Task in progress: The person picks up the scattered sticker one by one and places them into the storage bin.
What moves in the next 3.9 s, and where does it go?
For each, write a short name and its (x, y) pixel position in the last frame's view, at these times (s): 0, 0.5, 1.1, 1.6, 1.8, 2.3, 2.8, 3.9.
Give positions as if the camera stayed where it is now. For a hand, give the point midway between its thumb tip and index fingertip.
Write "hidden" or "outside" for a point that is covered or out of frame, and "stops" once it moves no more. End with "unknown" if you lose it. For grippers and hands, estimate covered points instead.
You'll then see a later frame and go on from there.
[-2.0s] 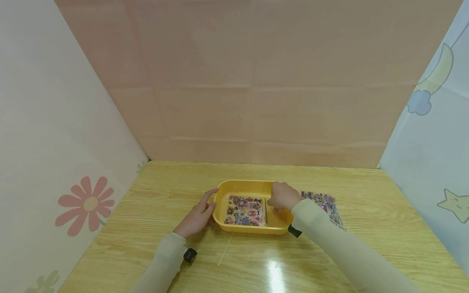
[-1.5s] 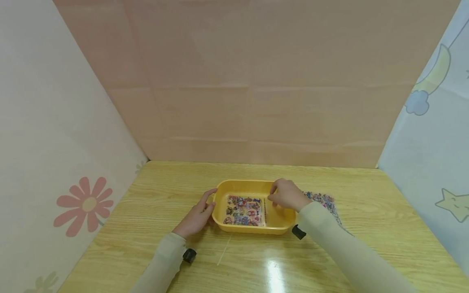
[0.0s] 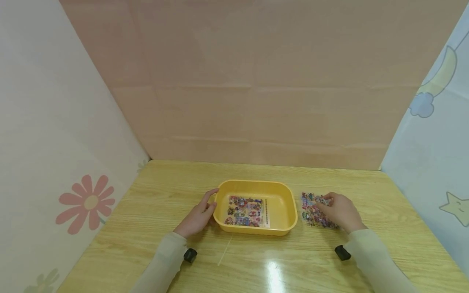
right hand: (326, 203) (333, 207) (333, 209) (333, 208) (332, 208) (332, 209) (335, 210) (342, 211)

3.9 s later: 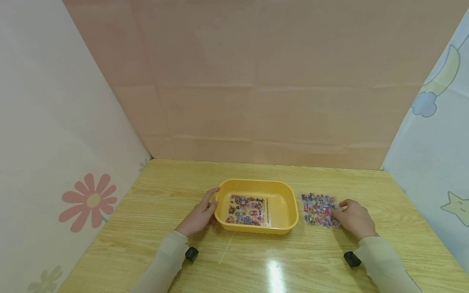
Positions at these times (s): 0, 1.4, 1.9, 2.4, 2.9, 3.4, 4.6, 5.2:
clear sticker sheet with pink cartoon figures: (320, 208) (319, 205) (319, 199) (323, 195) (321, 192) (316, 191) (300, 192) (289, 193)
right hand: (343, 210) (344, 202) (345, 199) (348, 194) (346, 191) (341, 191) (322, 191) (312, 191)

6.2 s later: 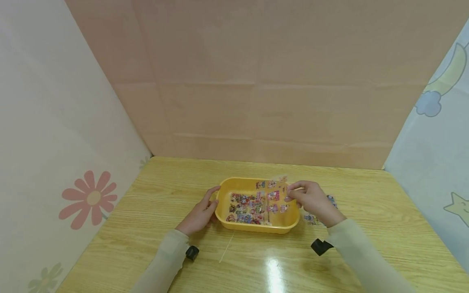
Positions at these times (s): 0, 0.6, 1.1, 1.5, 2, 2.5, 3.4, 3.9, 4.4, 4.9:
clear sticker sheet with pink cartoon figures: (272, 198) (264, 203) (261, 207) (257, 207) (257, 207) (251, 209) stops
right hand: (293, 192) (280, 197) (278, 200) (280, 202) (282, 202) (282, 202) (291, 194) (311, 199) (326, 208) (336, 208)

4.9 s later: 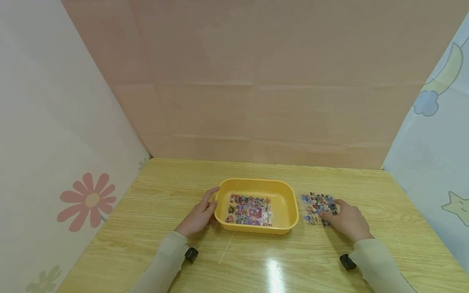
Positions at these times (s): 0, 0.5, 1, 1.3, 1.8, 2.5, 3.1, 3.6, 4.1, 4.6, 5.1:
clear sticker sheet with small blue and red figures: (320, 208) (320, 208) (320, 210) (319, 209) (317, 207) (318, 209) (318, 210) (319, 208) (320, 206) (320, 203) (319, 199)

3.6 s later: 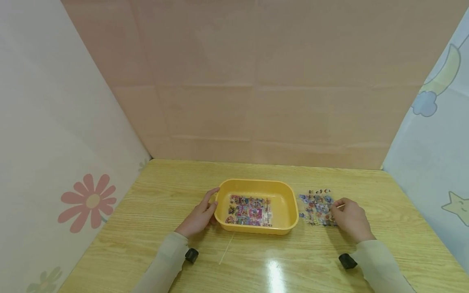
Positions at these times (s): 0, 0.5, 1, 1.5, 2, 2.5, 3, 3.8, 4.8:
clear sticker sheet with small blue and red figures: (317, 206) (316, 204) (316, 201) (316, 196) (318, 191) (320, 186) (316, 186) (304, 190) (286, 195)
right hand: (340, 208) (338, 206) (336, 203) (337, 200) (341, 196) (344, 192) (337, 192) (327, 192) (306, 195)

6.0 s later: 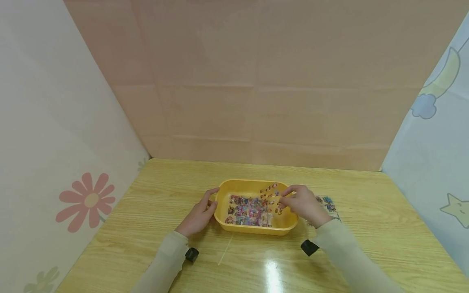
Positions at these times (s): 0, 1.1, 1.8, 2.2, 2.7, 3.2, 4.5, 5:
clear sticker sheet with small blue and red figures: (271, 201) (252, 211) stops
right hand: (285, 200) (281, 203) (280, 203) (291, 195) (318, 203) (331, 211) stops

